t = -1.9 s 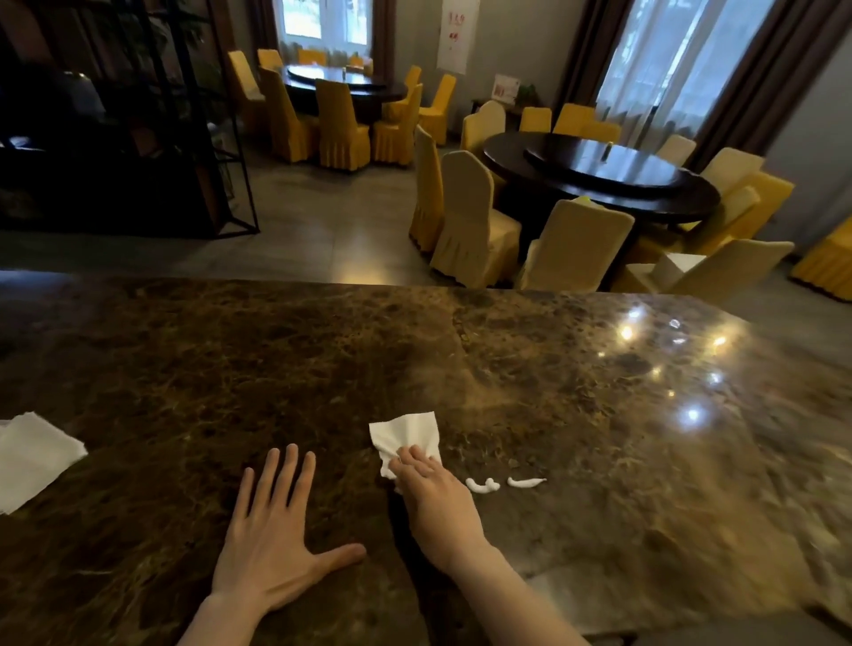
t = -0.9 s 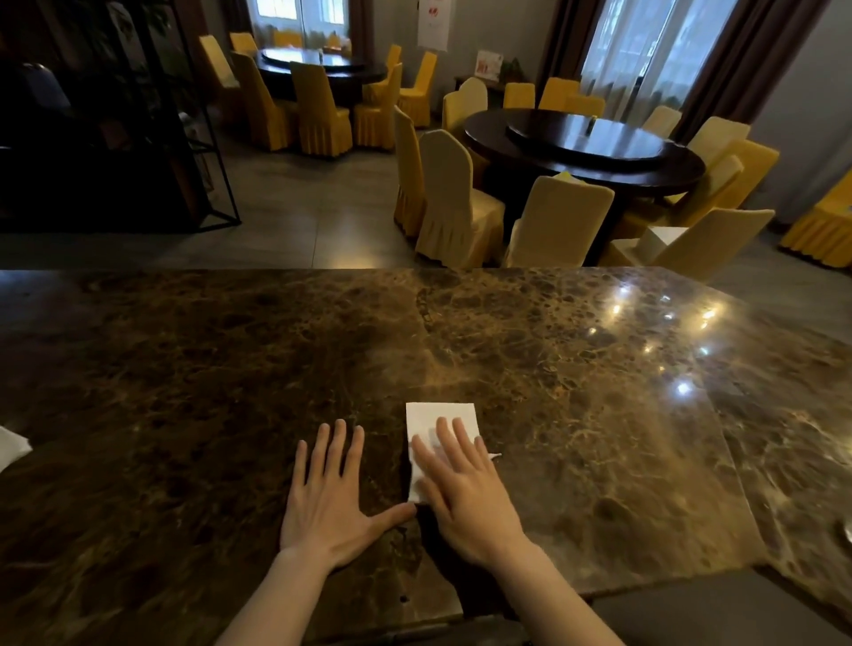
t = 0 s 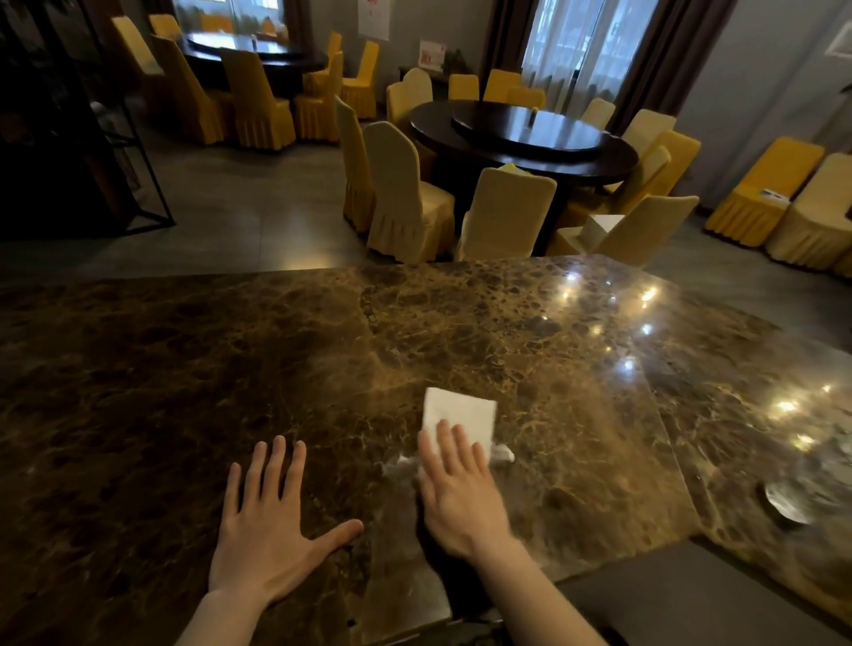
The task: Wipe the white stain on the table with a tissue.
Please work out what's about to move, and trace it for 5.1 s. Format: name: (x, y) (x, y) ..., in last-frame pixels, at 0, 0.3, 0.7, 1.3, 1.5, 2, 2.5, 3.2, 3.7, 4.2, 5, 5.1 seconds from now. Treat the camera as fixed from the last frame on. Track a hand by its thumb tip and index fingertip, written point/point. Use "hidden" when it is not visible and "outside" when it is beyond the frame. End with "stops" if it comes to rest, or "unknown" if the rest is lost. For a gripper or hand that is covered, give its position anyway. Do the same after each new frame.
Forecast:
white paper tissue: (459, 420) (465, 428) (489, 420) (466, 417) (460, 424) (498, 416) (502, 423) (473, 461) (494, 441) (492, 429) (447, 480) (468, 437)
right hand: (423, 470)/(426, 427) (432, 479)/(434, 435) (456, 468)/(455, 430) (453, 454)/(446, 420) (467, 471)/(449, 438) (521, 423)/(508, 411) (526, 456)/(507, 437) (490, 506)/(476, 483) (518, 486)/(504, 461) (513, 464)/(496, 459) (459, 518)/(449, 509) (483, 475)/(474, 472)

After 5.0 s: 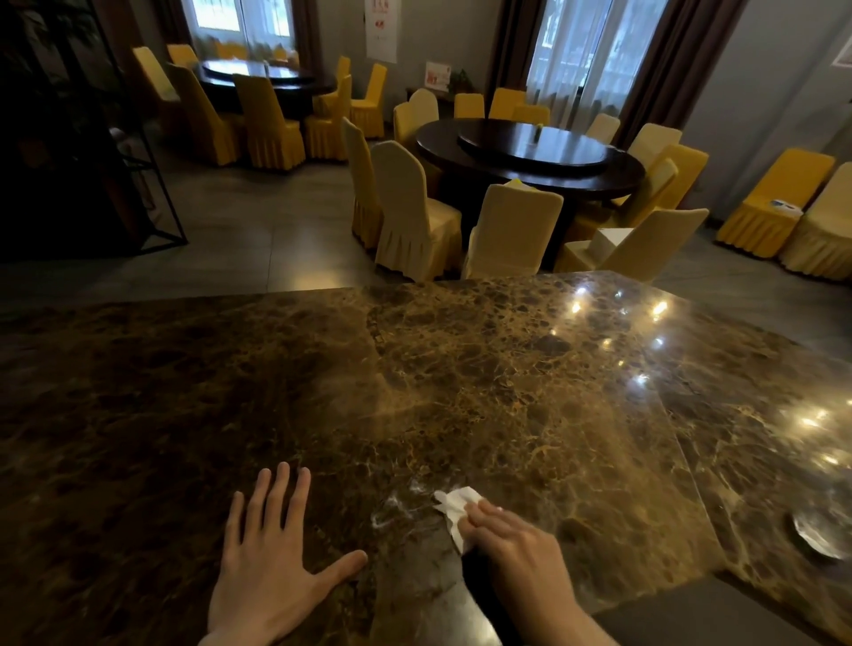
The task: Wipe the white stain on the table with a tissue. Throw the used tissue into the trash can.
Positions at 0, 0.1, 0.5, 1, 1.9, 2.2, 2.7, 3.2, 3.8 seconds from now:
white paper tissue: (457, 510) (479, 464) (469, 499) (497, 460) (485, 460) (413, 508) (404, 498) (439, 469) (406, 482)
left hand: (364, 552)/(298, 465) (364, 553)/(298, 466) (364, 552)/(299, 465) (364, 553)/(298, 465) (364, 553)/(298, 465) (362, 555)/(296, 465) (369, 577)/(293, 466) stops
right hand: (470, 551)/(459, 541) (494, 504)/(485, 501) (492, 542)/(479, 529) (523, 506)/(504, 487) (503, 504)/(492, 498) (416, 563)/(410, 559) (411, 545)/(403, 546) (440, 462)/(430, 456) (403, 494)/(392, 483)

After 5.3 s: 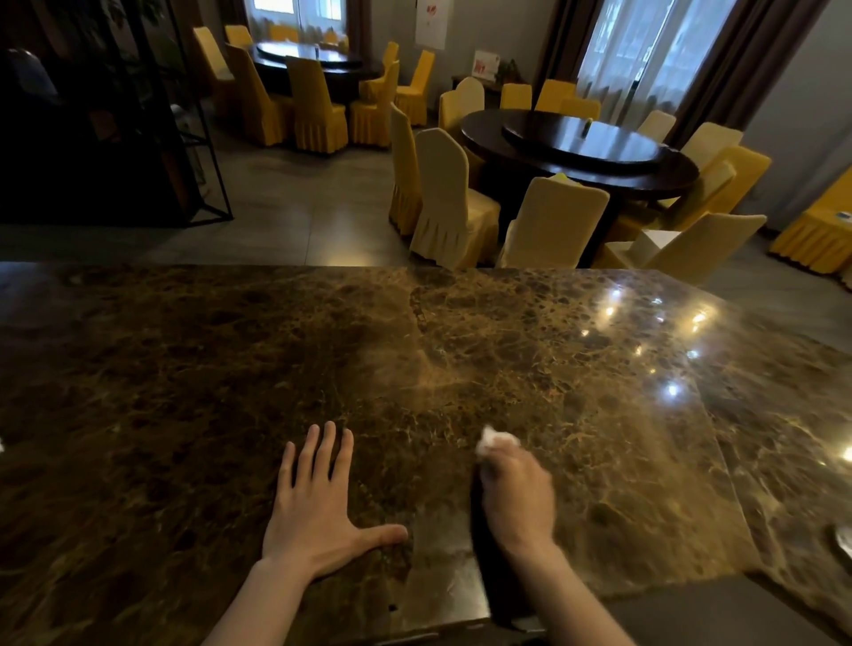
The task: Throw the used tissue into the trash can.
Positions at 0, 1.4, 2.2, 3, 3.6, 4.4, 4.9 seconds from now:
white paper tissue: (495, 441) (523, 431) (470, 479) (498, 443) (444, 469) (454, 464) (462, 482)
right hand: (493, 472)/(480, 462) (524, 453)/(513, 440) (471, 504)/(465, 502) (500, 481)/(483, 467) (444, 509)/(431, 467) (449, 493)/(439, 469) (480, 510)/(459, 486)

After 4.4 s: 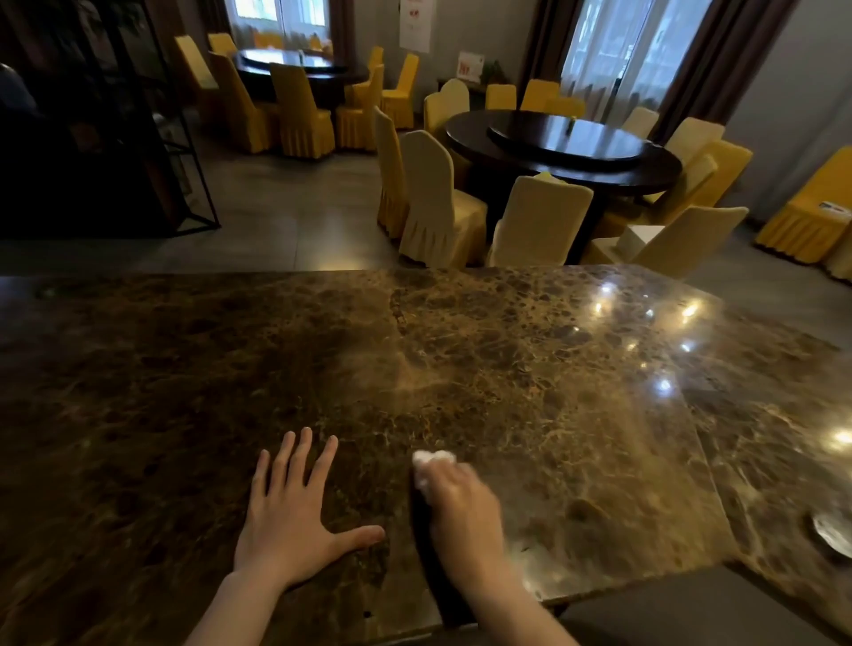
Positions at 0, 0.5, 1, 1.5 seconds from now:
white paper tissue: (429, 465) (438, 483) (450, 595) outside
left hand: (379, 526)/(324, 430) (378, 530)/(325, 433) (377, 537)/(323, 449) (376, 555)/(319, 468)
right hand: (425, 495)/(414, 471) (456, 510)/(434, 487) (453, 596)/(450, 578) outside

